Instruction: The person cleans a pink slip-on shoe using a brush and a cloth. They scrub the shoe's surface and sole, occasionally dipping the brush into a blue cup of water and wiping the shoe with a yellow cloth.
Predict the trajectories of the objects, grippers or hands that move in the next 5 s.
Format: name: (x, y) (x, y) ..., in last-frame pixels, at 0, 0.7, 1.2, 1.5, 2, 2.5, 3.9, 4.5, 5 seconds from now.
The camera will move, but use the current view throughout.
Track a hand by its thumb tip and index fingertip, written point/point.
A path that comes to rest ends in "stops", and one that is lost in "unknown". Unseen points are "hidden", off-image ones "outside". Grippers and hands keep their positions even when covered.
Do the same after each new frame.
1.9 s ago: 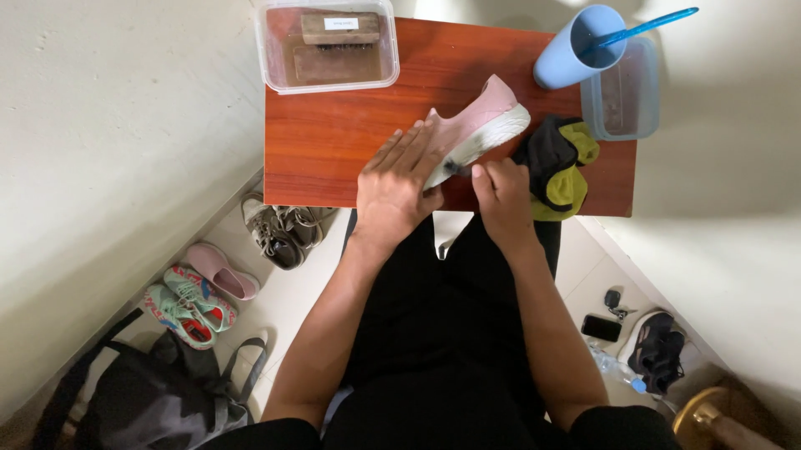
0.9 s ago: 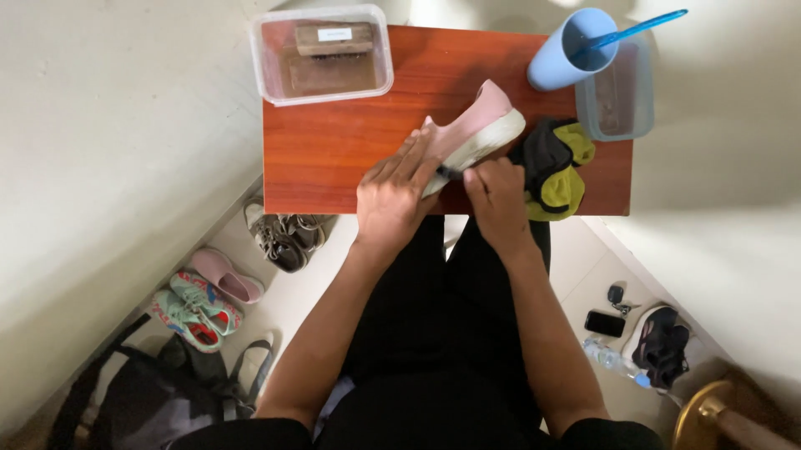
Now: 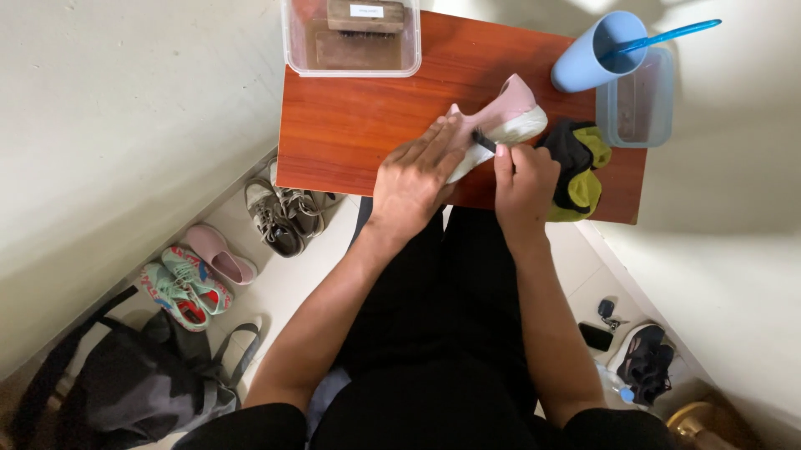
black toothbrush: (518, 162) (542, 172) (518, 159) (549, 178) (536, 167) (545, 176) (540, 173) (536, 169) (523, 163)
right hand: (499, 150)/(508, 169) (522, 156)/(533, 178) (503, 143)/(511, 167) (538, 160)/(540, 188) (521, 150)/(525, 174) (536, 157)/(537, 183) (529, 155)/(531, 179) (520, 151)/(526, 171) (504, 148)/(511, 167)

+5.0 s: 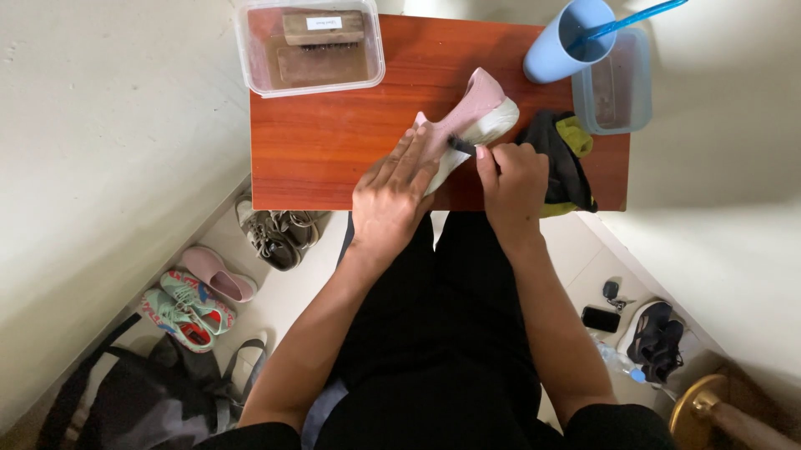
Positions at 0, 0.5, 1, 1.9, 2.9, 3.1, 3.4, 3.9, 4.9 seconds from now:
black toothbrush: (501, 162) (534, 166) (542, 151) (497, 186) (490, 188) (528, 158) (494, 188) (493, 185) (630, 55)
left hand: (431, 176)/(435, 164) (437, 170)/(440, 166) (436, 169)/(437, 168) (436, 169)/(434, 166) (442, 169)/(437, 164) (442, 172)/(439, 154) (440, 172)/(434, 151) (437, 173)/(433, 155) (426, 163)/(423, 136)
right hand: (480, 150)/(490, 167) (515, 146)/(525, 173) (520, 134)/(537, 162) (473, 171)/(496, 195) (465, 165)/(482, 200) (507, 141)/(519, 169) (470, 166)/(487, 201) (467, 168)/(486, 197) (609, 45)/(589, 42)

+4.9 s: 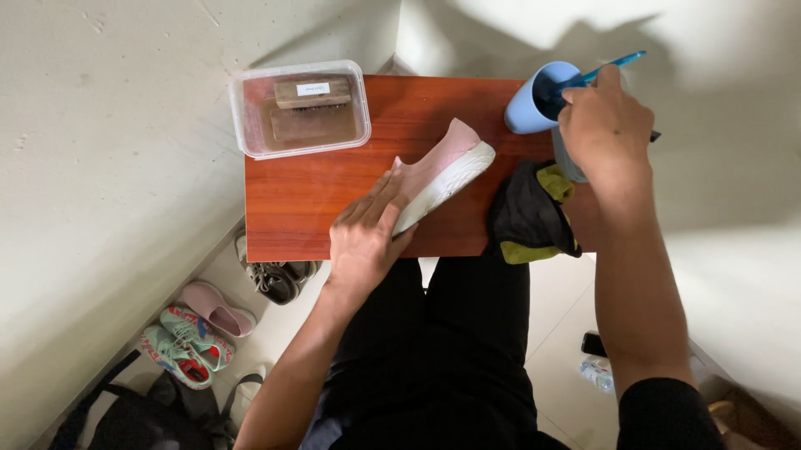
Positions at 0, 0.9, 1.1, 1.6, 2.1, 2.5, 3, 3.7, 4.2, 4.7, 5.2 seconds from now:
pink slip-on shoe with white sole: (423, 185) (427, 206) (431, 206) (433, 206) (433, 205) stops
black toothbrush: (601, 112) (544, 177) (553, 166) (520, 180) (520, 189) (518, 189) (541, 179) (514, 188) (524, 182) (530, 179) (515, 195)
left hand: (410, 219)/(405, 198) (414, 248)/(410, 209) (413, 253)/(420, 212) (421, 252)/(432, 212) (417, 245)/(428, 205) (414, 243)/(427, 204) stops
right hand: (579, 104)/(562, 100) (497, 177)/(528, 187) (518, 162)/(529, 180) (476, 184)/(501, 196) (484, 192)/(495, 196) (473, 195)/(494, 196) (492, 184)/(519, 189) (467, 191)/(490, 196) (480, 184)/(500, 193) (490, 179)/(504, 190) (485, 192)/(492, 196)

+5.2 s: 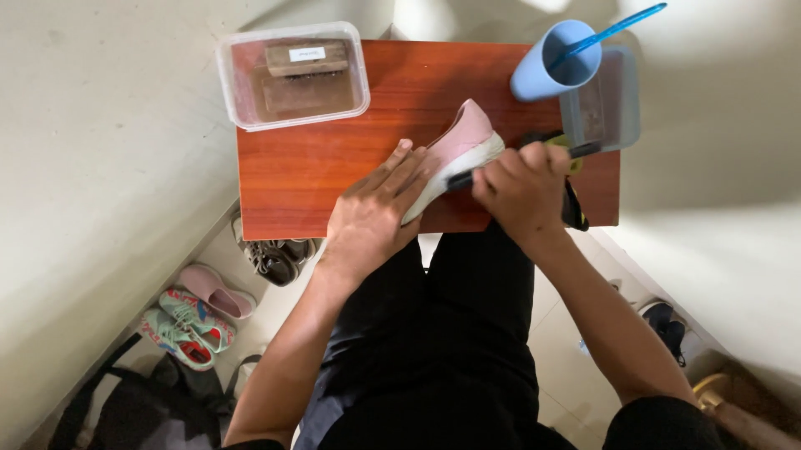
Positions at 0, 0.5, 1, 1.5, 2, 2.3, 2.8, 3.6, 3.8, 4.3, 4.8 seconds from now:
black toothbrush: (524, 165) (545, 155) (545, 155) (519, 163) (524, 155) (518, 157) (505, 173) (507, 175) (544, 160) (557, 157) (524, 177)
right hand: (492, 162)/(499, 167) (495, 157)/(515, 162) (503, 156)/(519, 161) (471, 171)/(492, 170) (485, 158)/(493, 165) (477, 162)/(487, 171) (462, 172)/(479, 181) (462, 172)/(483, 186) (501, 150)/(519, 169) (525, 145)/(535, 163) (484, 170)/(504, 171)

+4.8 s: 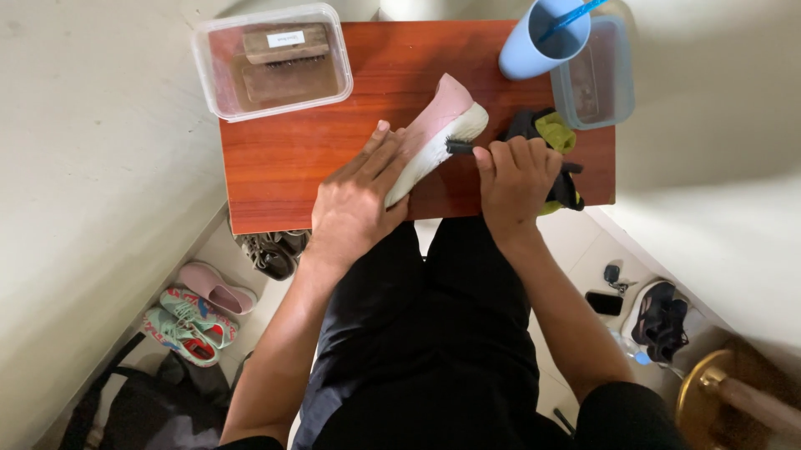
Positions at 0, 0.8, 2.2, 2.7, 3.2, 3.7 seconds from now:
black toothbrush: (516, 156) (526, 161) (459, 201) (481, 178) (467, 197) (480, 186)
right hand: (474, 151)/(495, 152) (492, 132)/(510, 151) (431, 179)/(449, 206) (447, 162)/(473, 185) (443, 176)/(451, 201) (452, 168)/(473, 194)

